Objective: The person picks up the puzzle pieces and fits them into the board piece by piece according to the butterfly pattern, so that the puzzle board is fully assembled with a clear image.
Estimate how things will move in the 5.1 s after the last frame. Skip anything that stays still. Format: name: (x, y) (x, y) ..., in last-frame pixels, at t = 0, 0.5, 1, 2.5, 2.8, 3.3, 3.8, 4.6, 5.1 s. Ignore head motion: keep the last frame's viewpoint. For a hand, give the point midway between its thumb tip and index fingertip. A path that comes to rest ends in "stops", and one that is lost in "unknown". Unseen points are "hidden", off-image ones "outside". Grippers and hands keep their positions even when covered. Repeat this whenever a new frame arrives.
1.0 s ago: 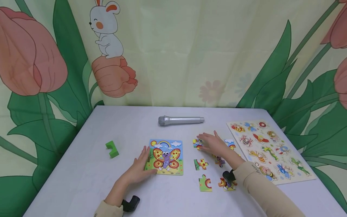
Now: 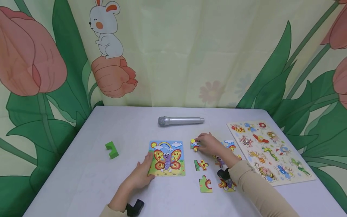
sun corner puzzle piece: (195, 144) (180, 146) (169, 147) (157, 146) stops
right hand: (198, 145) (184, 149) (171, 151) (158, 148) (161, 146) (176, 144) (199, 142) (220, 145) (219, 145)

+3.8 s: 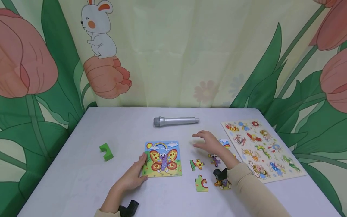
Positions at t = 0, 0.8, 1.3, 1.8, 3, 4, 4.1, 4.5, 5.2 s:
rainbow puzzle piece: (210, 144) (210, 144) (210, 144) (209, 143) (185, 143) (165, 148) (164, 148) (162, 149) (161, 148)
right hand: (195, 141) (215, 144) (215, 144) (214, 144) (190, 145) (169, 150) (167, 150) (164, 150) (164, 151)

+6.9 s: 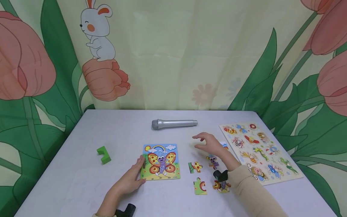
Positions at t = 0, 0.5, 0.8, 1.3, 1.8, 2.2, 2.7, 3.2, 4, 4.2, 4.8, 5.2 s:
cloud and wing tip puzzle piece: (224, 145) (223, 145) (223, 144) (223, 146) (223, 145) (219, 144) (206, 144) (194, 146) (175, 150) stops
right hand: (196, 143) (214, 142) (220, 144) (226, 146) (225, 146) (222, 145) (208, 145) (196, 146) (179, 150) (177, 151) (173, 152) (173, 152)

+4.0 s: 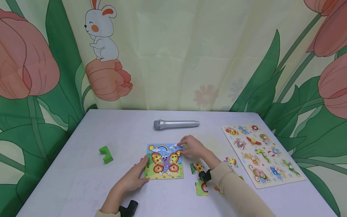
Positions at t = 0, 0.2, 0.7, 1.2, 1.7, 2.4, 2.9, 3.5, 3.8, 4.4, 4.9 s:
grass and spotted wing puzzle piece: (197, 168) (197, 168) (197, 168) (197, 168) (197, 168) (197, 168) (197, 168) (197, 167) (194, 167) (178, 162) (163, 159)
right hand: (181, 151) (178, 152) (175, 153) (175, 153) (176, 151) (188, 159) (197, 168) (199, 170) (196, 169) (181, 164) (164, 163)

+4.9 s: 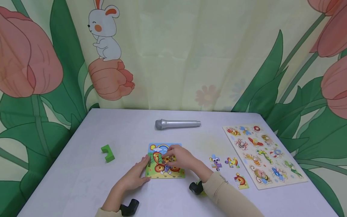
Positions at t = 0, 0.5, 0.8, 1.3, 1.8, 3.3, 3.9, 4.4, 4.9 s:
grass and spotted wing puzzle piece: (164, 159) (156, 159) stops
right hand: (166, 162) (158, 163) (156, 163) (156, 163) (157, 164) (199, 155) (214, 158) (219, 162) (217, 164)

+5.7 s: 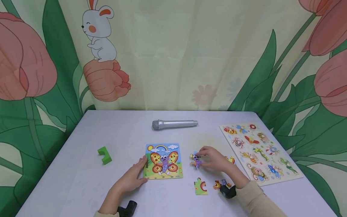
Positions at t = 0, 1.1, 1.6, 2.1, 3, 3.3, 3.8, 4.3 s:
butterfly face puzzle piece: (196, 160) (166, 160) stops
right hand: (199, 162) (169, 160) (165, 161) (165, 162) (173, 159) (181, 159) (197, 160) (215, 157)

